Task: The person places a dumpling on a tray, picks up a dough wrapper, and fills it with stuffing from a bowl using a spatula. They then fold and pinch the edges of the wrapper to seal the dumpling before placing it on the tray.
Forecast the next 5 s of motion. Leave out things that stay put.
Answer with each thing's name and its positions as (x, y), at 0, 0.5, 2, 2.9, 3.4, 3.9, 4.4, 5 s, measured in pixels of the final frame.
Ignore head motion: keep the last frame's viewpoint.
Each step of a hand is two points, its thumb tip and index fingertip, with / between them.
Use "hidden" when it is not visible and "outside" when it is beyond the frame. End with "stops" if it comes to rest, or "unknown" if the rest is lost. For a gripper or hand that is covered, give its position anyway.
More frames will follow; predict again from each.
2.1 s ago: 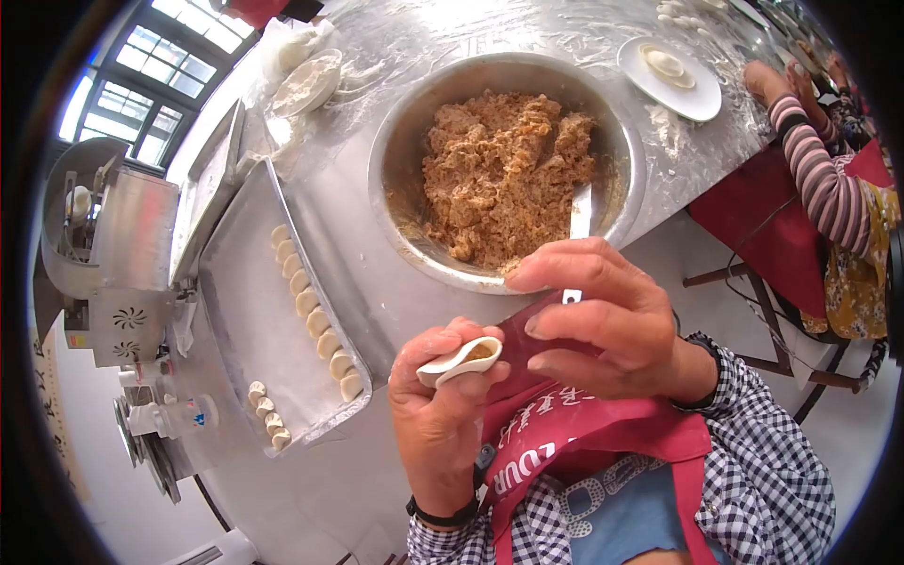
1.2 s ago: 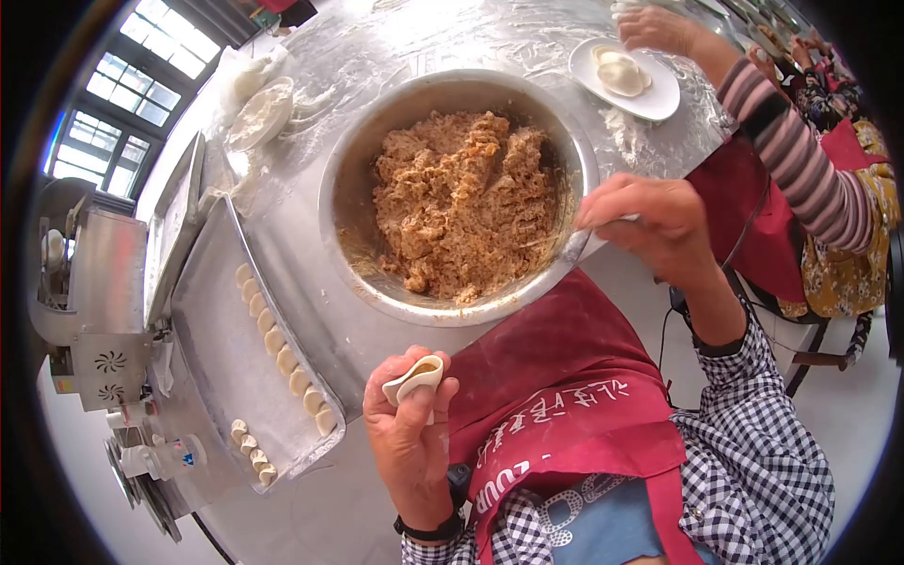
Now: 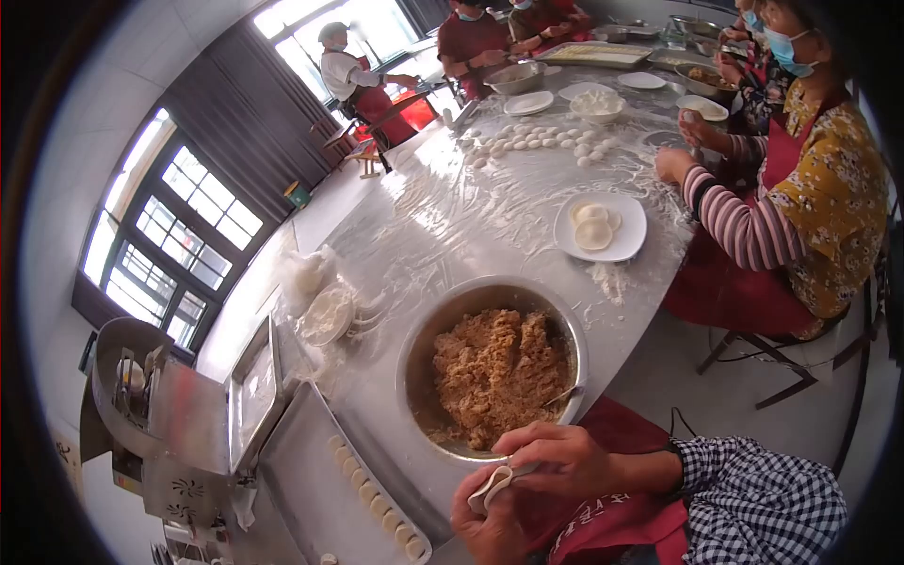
filled dumpling: (490, 489) (494, 491) (500, 489) (501, 491) (502, 490) (503, 491) (509, 492) (511, 491)

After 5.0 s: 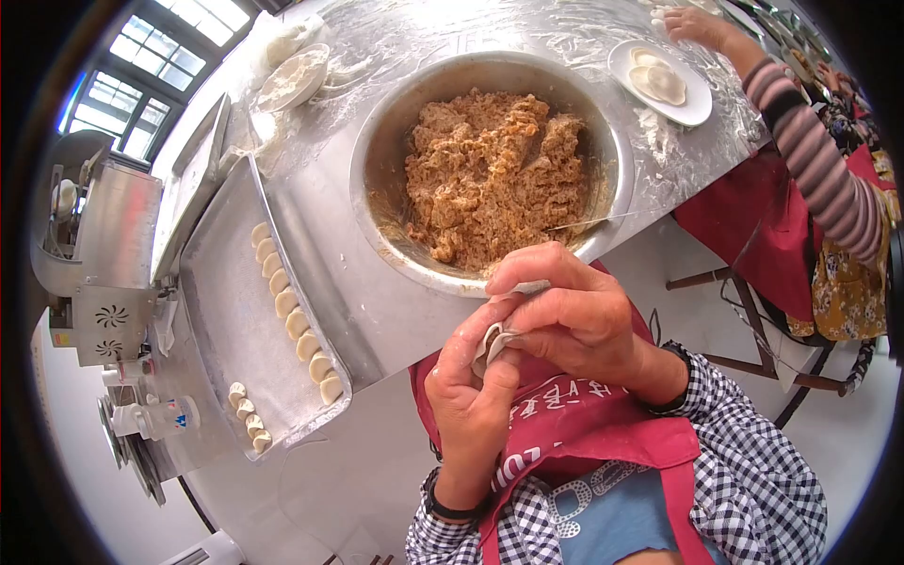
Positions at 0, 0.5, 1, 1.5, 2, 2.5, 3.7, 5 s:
filled dumpling: (493, 346) (493, 340) (510, 336) (501, 330) (503, 336) (499, 333) (500, 335) (511, 336)

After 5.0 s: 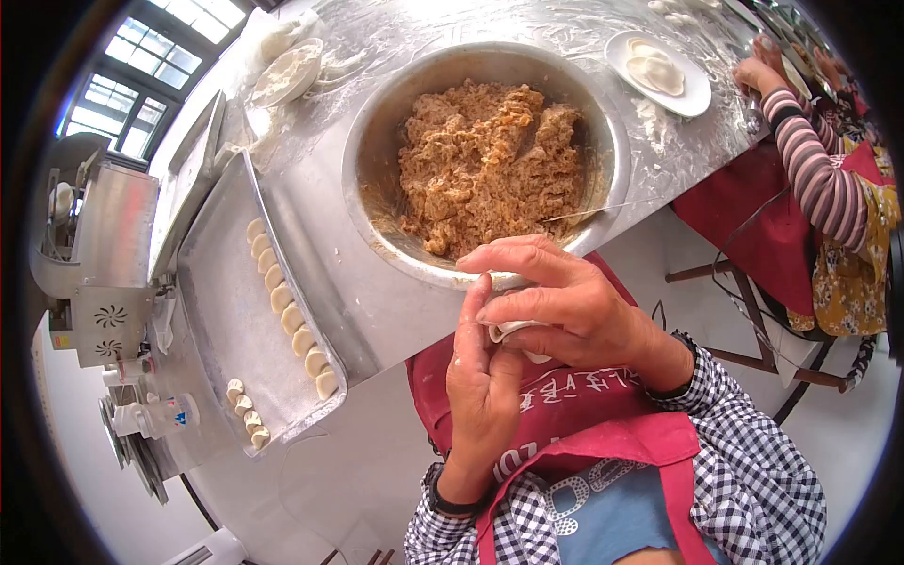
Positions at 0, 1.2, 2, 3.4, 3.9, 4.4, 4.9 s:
left hand: (507, 336)/(479, 281) (476, 329)/(495, 285) (449, 327)/(494, 290) (479, 335)/(505, 300) (468, 340)/(489, 303) (459, 342)/(495, 307) (453, 327)/(500, 290)
right hand: (509, 334)/(503, 317) (505, 345)/(510, 325) (507, 350)/(519, 331) (508, 361)/(519, 353) (510, 369)/(524, 358) (509, 359)/(515, 356) (502, 343)/(500, 333)

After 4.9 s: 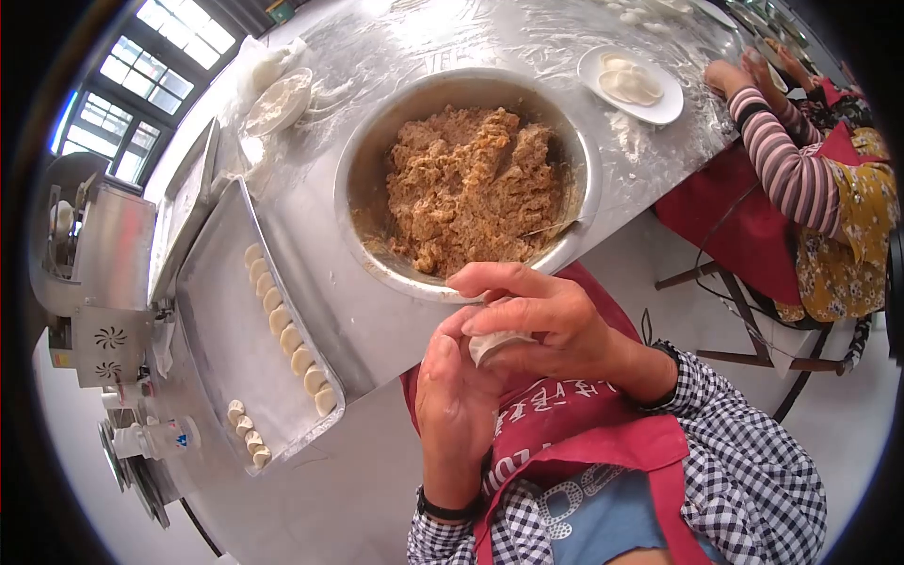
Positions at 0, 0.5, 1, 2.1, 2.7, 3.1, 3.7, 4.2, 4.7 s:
filled dumpling: (496, 343) (487, 341) (482, 342) (466, 360) (459, 354) (460, 357) (470, 349) (485, 353) (493, 346)
left hand: (439, 334)/(481, 300) (456, 335)/(485, 304) (448, 335)/(472, 297) (427, 339)/(455, 297) (421, 339)/(456, 299) (425, 334)/(455, 296) (423, 335)/(467, 310) (434, 332)/(495, 309) (447, 329)/(503, 304)
right hand: (485, 347)/(482, 338) (486, 358)/(483, 341) (482, 363)/(480, 343) (465, 365)/(454, 337) (460, 364)/(452, 341) (462, 372)/(443, 327) (473, 361)/(471, 342) (493, 375)/(494, 360) (499, 365)/(500, 353)

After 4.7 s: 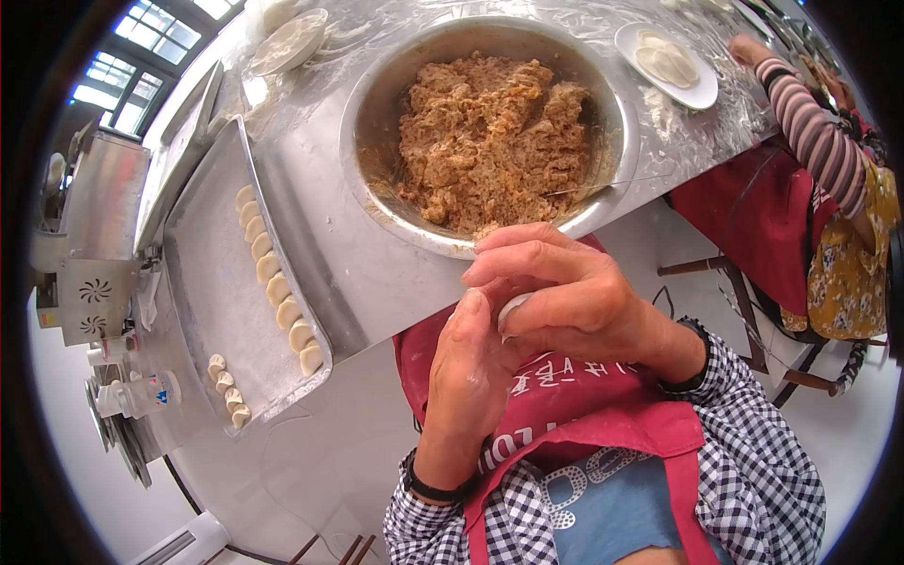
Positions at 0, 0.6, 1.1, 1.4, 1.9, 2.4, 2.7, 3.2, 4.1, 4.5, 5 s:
filled dumpling: (514, 312) (516, 310) (519, 309) (520, 310) (514, 321) (498, 327) (498, 307) (498, 308) (470, 319) (450, 323) (267, 381)
left hand: (465, 286)/(528, 265) (476, 288)/(535, 267) (475, 289)/(535, 274) (474, 292)/(536, 276) (456, 292)/(522, 271) (432, 291)/(506, 263) (418, 287)/(488, 251) (419, 288)/(472, 247) (415, 285)/(466, 244) (371, 310)/(432, 275) (298, 361)/(284, 331)
right hand: (518, 334)/(523, 321) (517, 348)/(518, 321) (518, 343)/(519, 326) (523, 346)/(520, 330) (514, 341)/(508, 320) (498, 324)/(494, 303) (480, 323)/(479, 296) (478, 309)/(471, 277) (473, 320)/(459, 285) (473, 342)/(478, 279) (501, 343)/(502, 314)

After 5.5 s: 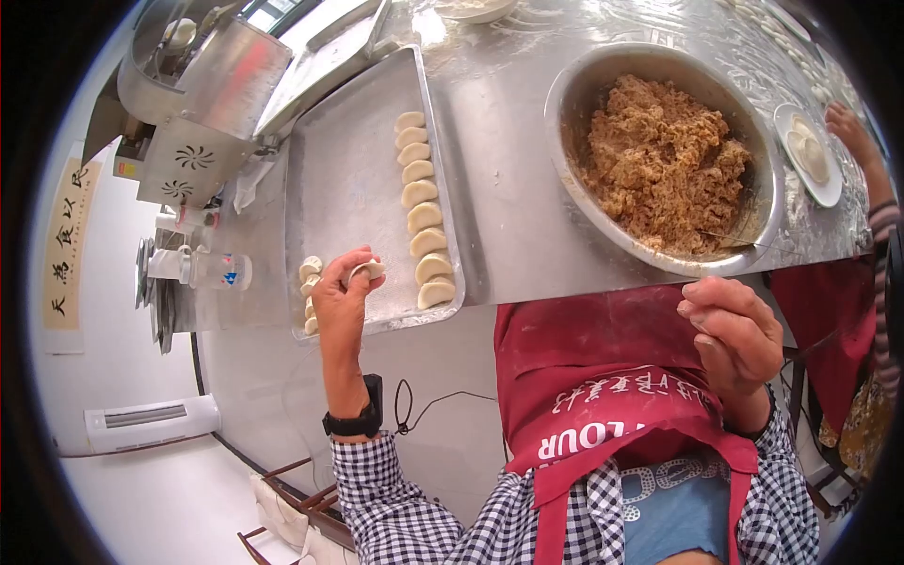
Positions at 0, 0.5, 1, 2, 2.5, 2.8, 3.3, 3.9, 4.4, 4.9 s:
filled dumpling: (366, 271) (310, 114) (397, 98) (407, 102) (420, 99) stops
round dough wrapper: hidden hidden hidden hidden (828, 158) (813, 161) (814, 164) (836, 185) (793, 282) (629, 319)
left hand: (362, 265)/(367, 252) (319, 119)/(328, 103) (400, 103)/(405, 95) (404, 105)/(407, 100) (386, 101)/(386, 94) (383, 153)/(406, 129) (508, 309)/(521, 284) (676, 319)/(688, 305) (770, 331)/(757, 248) (632, 302)/(629, 280)
right hand: (689, 330)/(701, 316) (767, 302)/(769, 284) (790, 282)/(787, 271) (813, 272)/(808, 268) (845, 188)/(842, 183) (815, 152)/(818, 146) (814, 154)/(814, 149) (850, 182)/(847, 169) (802, 295)/(811, 246) (783, 290)/(801, 257)

